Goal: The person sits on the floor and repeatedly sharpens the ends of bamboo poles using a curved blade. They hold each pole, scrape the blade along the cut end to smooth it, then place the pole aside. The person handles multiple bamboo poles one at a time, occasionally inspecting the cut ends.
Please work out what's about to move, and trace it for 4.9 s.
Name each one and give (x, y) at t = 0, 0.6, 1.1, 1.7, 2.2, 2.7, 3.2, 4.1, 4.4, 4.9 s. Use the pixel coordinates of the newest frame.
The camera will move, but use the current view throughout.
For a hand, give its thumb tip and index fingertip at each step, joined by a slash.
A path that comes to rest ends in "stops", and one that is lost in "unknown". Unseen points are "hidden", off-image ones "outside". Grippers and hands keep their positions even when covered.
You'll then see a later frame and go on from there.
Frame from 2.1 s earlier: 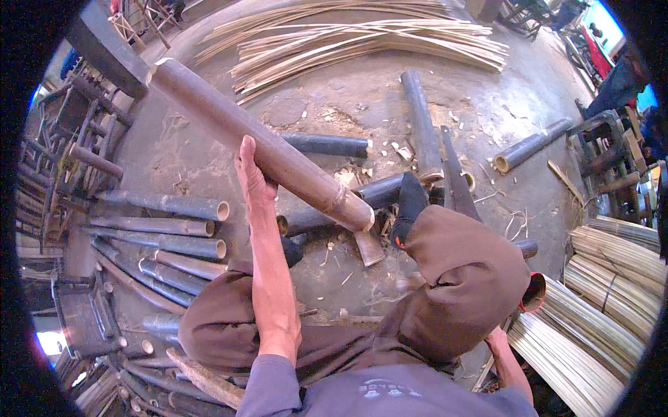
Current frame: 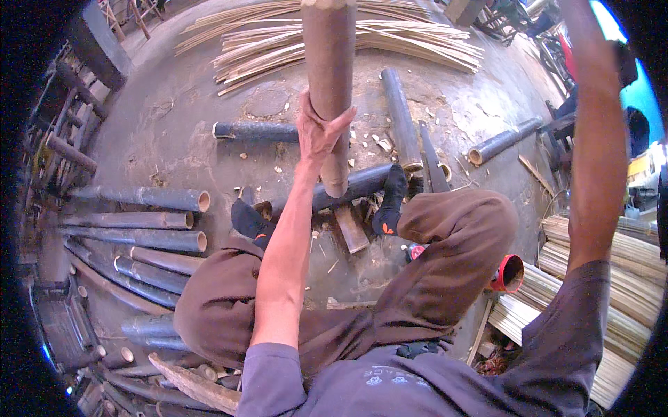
brown bamboo pole: (331, 89) (325, 93) (328, 101) (327, 101) (340, 99) (368, 96) (326, 116) (331, 108) stops
wooden club mallet: hidden hidden (350, 11) (361, 22) (369, 30) (451, 169) (447, 182) stops
curved knife with black handle: hidden hidden hidden hidden hidden (413, 195) (413, 195) (541, 157) (330, 220) (317, 213)
left hand: (356, 112)/(321, 89) (356, 123)/(320, 98) (356, 129)/(321, 106) (349, 136)/(313, 112) (351, 137)/(316, 115) (329, 191)/(317, 171) (325, 211)/(313, 198) (288, 200)/(296, 198) (292, 213)/(323, 214) (309, 208)/(319, 213)

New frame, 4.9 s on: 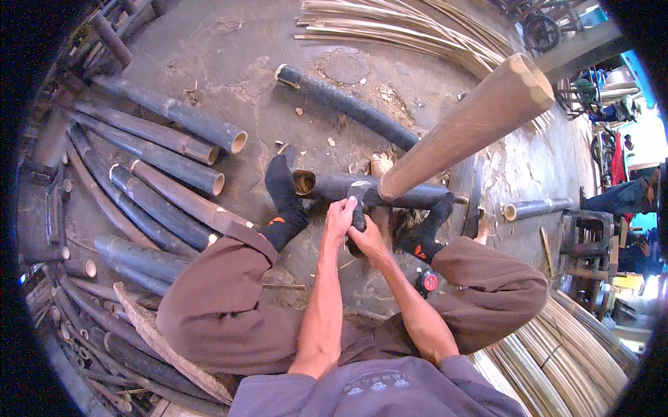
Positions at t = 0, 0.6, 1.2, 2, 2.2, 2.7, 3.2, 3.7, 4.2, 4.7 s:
brown bamboo pole: (461, 130) (461, 130) (461, 130) (427, 288) (423, 285) (430, 277) (432, 286) (429, 285) (442, 281) (435, 229)
curved knife with black handle: (358, 206) (364, 227) (360, 238) (339, 244) stops
left hand: (352, 198)/(357, 206) (360, 211)/(357, 221) (353, 227)/(353, 236) (395, 198)/(401, 205) (397, 197)/(404, 205) (388, 195)/(398, 200) (399, 201)/(407, 207) (394, 203)/(404, 209) (400, 206)/(408, 211) (384, 172)/(389, 174)
right hand: (345, 225)/(354, 216) (348, 237)/(361, 230) (349, 250)/(358, 243) (465, 319)/(453, 300) (452, 324)/(447, 305) (459, 326)/(454, 305) (459, 336)/(455, 314) (463, 340)/(459, 315) (479, 342)/(476, 312) (478, 327)/(486, 273)

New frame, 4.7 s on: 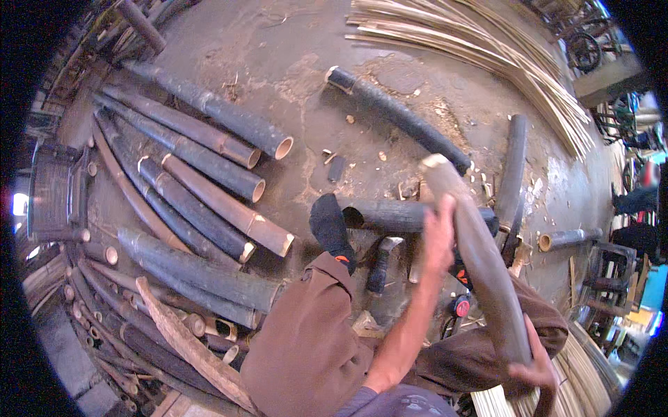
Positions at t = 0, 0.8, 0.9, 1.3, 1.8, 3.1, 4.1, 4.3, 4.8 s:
brown bamboo pole: (485, 266) (341, 133) stops
dark bamboo pole with two holes: (412, 216) (429, 216) (426, 214) (418, 213) (426, 213) (427, 214) (420, 211) (423, 214) (424, 216)
curved knife with black handle: (381, 264) (381, 264) (380, 260) (441, 260) (423, 254) (436, 251) (422, 222) (417, 246) (394, 257)
left hand: (444, 200)/(445, 200) (419, 213)/(413, 185) (408, 228)/(413, 194) (401, 230)/(404, 195) (421, 225)/(407, 193) (441, 218)/(416, 196) (397, 227)/(401, 193) (399, 230)/(405, 195) (415, 236)/(405, 192)
right hand: (508, 367)/(523, 314) (362, 275)/(383, 246) (359, 278)/(381, 248) (432, 271)/(440, 261) (426, 239)/(418, 238) (438, 230)/(423, 245) (420, 220)/(417, 227) (425, 239)/(414, 242) (407, 242)/(393, 247)

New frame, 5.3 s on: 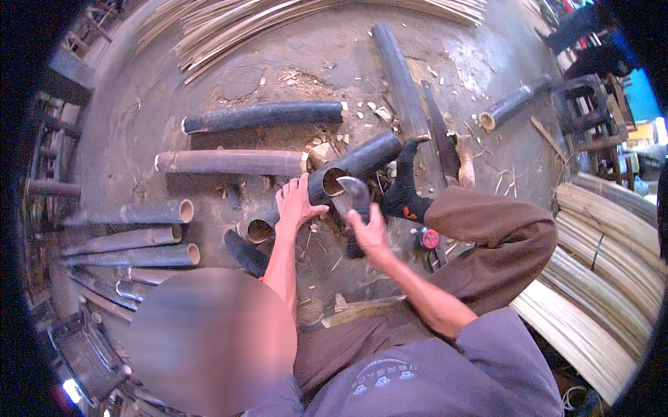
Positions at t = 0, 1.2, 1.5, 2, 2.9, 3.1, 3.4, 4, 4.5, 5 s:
dark bamboo pole with two holes: (322, 183) (319, 187) (317, 186) (321, 186) (299, 181) (245, 180) (200, 193) (182, 198) stops
curved knife with black handle: (357, 208) (354, 175) (356, 175) (334, 226) (343, 252) stops
thick grey-green bamboo pole: (168, 353) (168, 353) (168, 353) (168, 353) (168, 353) (168, 353) (168, 353) (168, 353) (168, 353) (189, 348)
left hand: (325, 209)/(301, 176) (324, 211)/(307, 177) (321, 208)/(304, 173) (320, 212)/(304, 177) (296, 191)/(295, 155) (250, 190)/(244, 157) (246, 148)/(227, 137) (168, 227)/(158, 213) (215, 354)/(213, 354) (242, 329)/(249, 314)
right hand: (347, 211)/(354, 210) (355, 185)/(356, 170) (356, 182)/(360, 182) (343, 211)/(336, 221) (419, 137)/(415, 140) (360, 156)/(359, 158) (277, 172)/(279, 181) (311, 185)/(311, 185) (357, 184)/(356, 189) (370, 191)/(367, 192)

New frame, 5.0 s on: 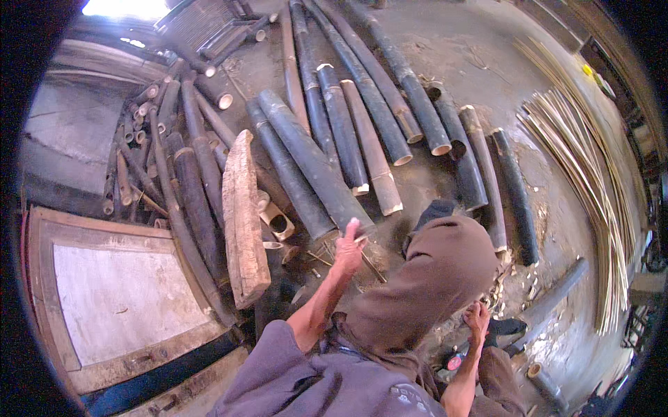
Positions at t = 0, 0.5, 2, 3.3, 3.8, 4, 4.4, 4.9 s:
thick grey-green bamboo pole: (315, 165) (308, 159) (327, 157) (318, 166) (319, 152) (322, 129) (315, 59) (553, 201)
thick blue-black bamboo pole: (289, 170) (289, 170) (287, 174) (325, 155) stops
left hand: (347, 222)/(355, 224) (304, 191)/(347, 182) (279, 218)/(310, 205) (355, 213)/(311, 190) (308, 147)/(327, 142) (325, 133)/(334, 126) (355, 66)/(345, 63) (510, 190)/(543, 163)
right hand: (476, 303)/(472, 301) (472, 303)/(469, 302) (468, 306)/(466, 303) (464, 303)/(463, 302) (464, 302)/(463, 300) (467, 303)/(466, 302) (464, 300)/(470, 297) (441, 295)/(468, 299)

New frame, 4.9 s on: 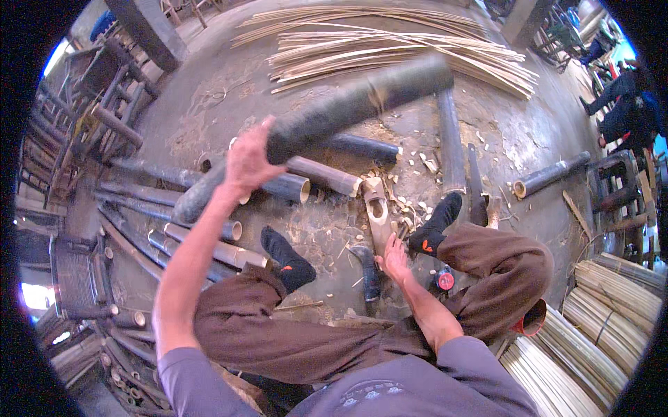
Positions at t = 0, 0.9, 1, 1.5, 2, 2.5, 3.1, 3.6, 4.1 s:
thick grey-green bamboo pole: (313, 123) (337, 214) (333, 216) (334, 212) (329, 216) (325, 217) (328, 214) (331, 192) (323, 150)
left hand: (280, 167)/(270, 121) (343, 228)/(342, 199) (345, 228)/(345, 200) (348, 219)/(350, 198) (353, 215)/(353, 199) (358, 205)/(355, 196) (366, 201)/(363, 195) (285, 169)/(261, 169) (300, 152)/(279, 144)
right hand: (375, 258)/(395, 233) (379, 261)/(397, 235) (381, 261)/(398, 235) (374, 202)/(375, 197) (356, 194)/(358, 190) (370, 201)/(373, 191) (379, 210)/(367, 189) (385, 197)/(374, 167) (419, 168)/(415, 134)

